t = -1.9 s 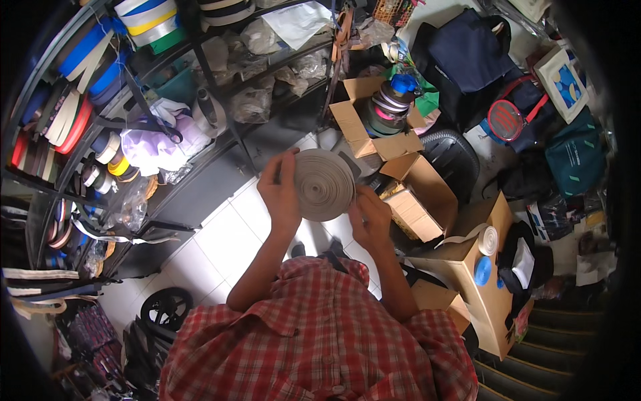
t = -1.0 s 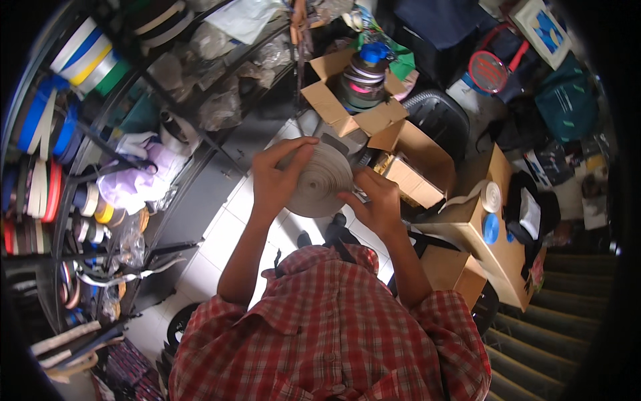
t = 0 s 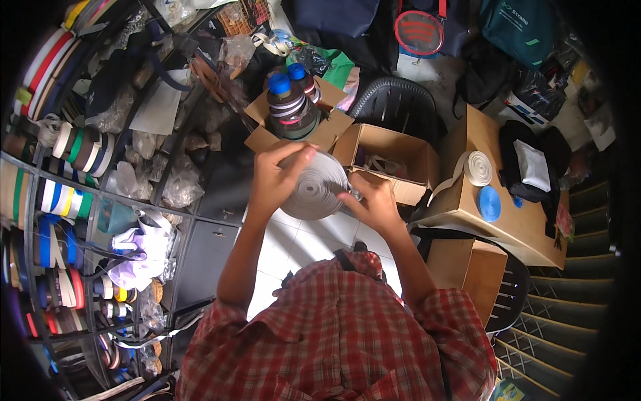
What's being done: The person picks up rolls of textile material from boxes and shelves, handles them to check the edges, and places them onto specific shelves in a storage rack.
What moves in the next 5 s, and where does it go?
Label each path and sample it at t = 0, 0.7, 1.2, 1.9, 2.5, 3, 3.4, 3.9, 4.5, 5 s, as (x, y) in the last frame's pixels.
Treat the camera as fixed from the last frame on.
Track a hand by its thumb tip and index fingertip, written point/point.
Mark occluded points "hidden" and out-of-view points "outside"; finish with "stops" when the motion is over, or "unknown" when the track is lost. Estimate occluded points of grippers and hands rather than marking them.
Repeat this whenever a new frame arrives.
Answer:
roll of light grey webbing: (312, 185) (363, 167) (382, 156) (382, 194) (320, 336) outside outside (286, 393) (282, 393) (297, 383)
left hand: (311, 152)/(313, 147) (382, 149)/(389, 143) (381, 125)/(380, 122) (401, 172)/(399, 166) (310, 319)/(309, 307) outside outside (274, 390)/(264, 380) outside/(245, 391) (294, 378)/(286, 370)
right hand: (338, 195)/(354, 189) (383, 170)/(392, 169) (396, 165)/(408, 165) (399, 183)/(403, 180) (344, 298)/(339, 298) outside (288, 398)/(281, 390) (301, 374)/(294, 367) (297, 366)/(299, 363) (305, 371)/(307, 360)

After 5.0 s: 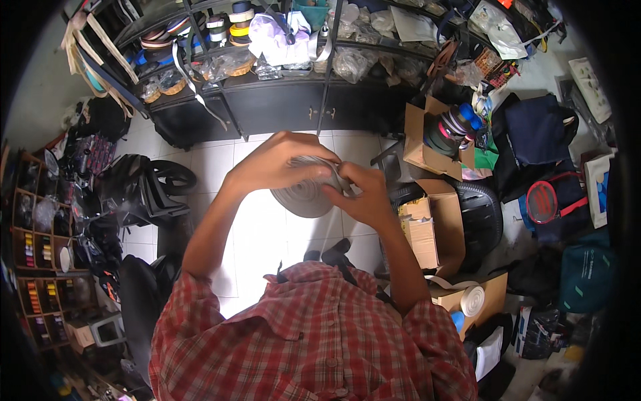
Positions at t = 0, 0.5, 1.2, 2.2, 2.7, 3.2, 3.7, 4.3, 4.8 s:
roll of light grey webbing: (306, 185) (304, 174) (335, 191) (372, 195) (390, 190) (398, 191) (433, 181) (470, 199) (488, 232)
left hand: (324, 174)/(332, 162) (295, 132)/(302, 130) (349, 182)/(361, 165) (389, 173)/(397, 167) (397, 159)/(397, 154) (420, 182)/(427, 178) (449, 157)/(452, 158) (481, 178)/(479, 176) (496, 223)/(496, 223)
right hand: (325, 188)/(343, 182) (330, 184)/(346, 187) (354, 200)/(369, 193) (391, 205)/(405, 207) (399, 206)/(414, 217) (412, 203)/(428, 204) (437, 206)/(446, 214) (466, 215)/(471, 221) (488, 246)/(488, 248)

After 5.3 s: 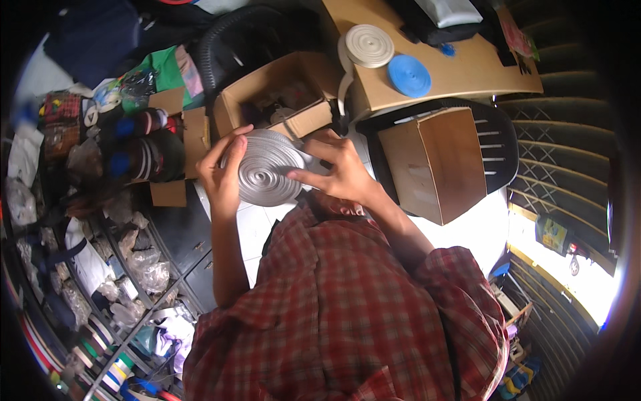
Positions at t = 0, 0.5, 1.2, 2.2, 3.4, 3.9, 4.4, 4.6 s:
roll of light grey webbing: (265, 168) (199, 246) (92, 275) outside outside outside outside outside
left hand: (241, 137)/(245, 128) (198, 224)/(200, 211) (60, 278)/(56, 266) outside outside outside outside outside
right hand: (291, 176)/(308, 156) (224, 234)/(236, 221) (110, 238)/(100, 235) outside outside outside outside outside

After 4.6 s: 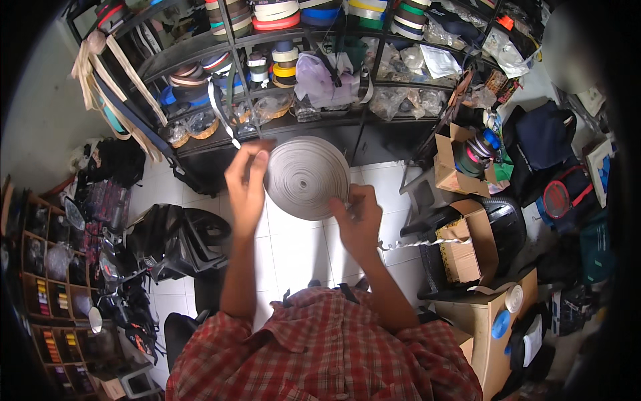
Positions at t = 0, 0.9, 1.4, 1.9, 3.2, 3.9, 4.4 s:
roll of light grey webbing: (306, 179) (296, 184) (298, 203) (307, 196) (407, 183) (447, 188) (448, 198)
left hand: (268, 156)/(269, 144) (261, 149)/(277, 145) (310, 182)/(318, 173) (314, 166)/(322, 162) (424, 167)/(425, 158) (453, 161)/(452, 157) (463, 177)/(464, 175)
right hand: (325, 204)/(342, 196) (322, 200)/(335, 198) (321, 209)/(333, 207) (345, 209)/(355, 212) (420, 196)/(423, 194) (449, 209)/(454, 206) (461, 210)/(464, 207)

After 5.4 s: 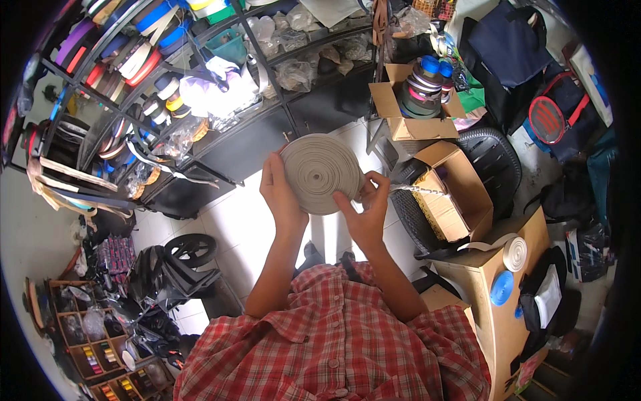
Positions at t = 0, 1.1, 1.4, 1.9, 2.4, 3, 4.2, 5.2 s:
roll of light grey webbing: (319, 174) (284, 145) (319, 157) (302, 188) (237, 162) (185, 177) (182, 270) (163, 194)
left hand: (269, 155)/(288, 148) (249, 117)/(261, 111) (280, 148)/(292, 146) (311, 177)/(322, 157) (214, 128)/(229, 127) (157, 171)/(168, 165) (163, 296)/(163, 286) (137, 197)/(144, 192)
right hand: (337, 194)/(363, 173) (326, 208)/(331, 210) (324, 201)/(328, 203) (322, 205)/(333, 209) (272, 186)/(274, 189) (203, 179)/(206, 181) (185, 237)/(191, 231) (175, 164)/(176, 164)

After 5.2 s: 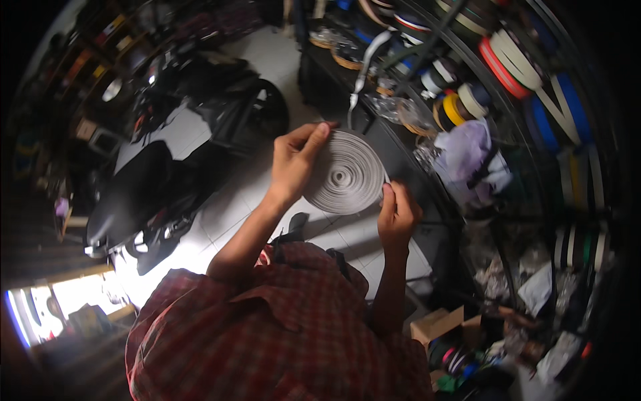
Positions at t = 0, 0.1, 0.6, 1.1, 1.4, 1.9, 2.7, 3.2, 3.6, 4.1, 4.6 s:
roll of light grey webbing: (340, 173) (347, 166) (361, 143) (377, 139) (351, 136) (377, 124) (374, 139) (395, 114) (390, 115) (411, 129) (466, 143)
left hand: (327, 128)/(338, 129) (336, 119)/(346, 121) (354, 96)/(365, 106) (357, 93)/(360, 101) (377, 108)/(386, 111) (355, 84)/(367, 86) (361, 88)/(371, 88) (359, 77)/(370, 76) (421, 83)/(426, 88) (443, 96)/(443, 103) (462, 88)/(468, 100)
right hand: (388, 186)/(388, 185) (393, 183)/(393, 178) (389, 180)/(394, 172) (381, 174)/(387, 179) (378, 162)/(385, 163) (381, 158)/(404, 161) (386, 172)/(403, 170) (391, 156)/(396, 161) (414, 157)/(424, 154) (451, 185)/(457, 174) (467, 182)/(486, 177)

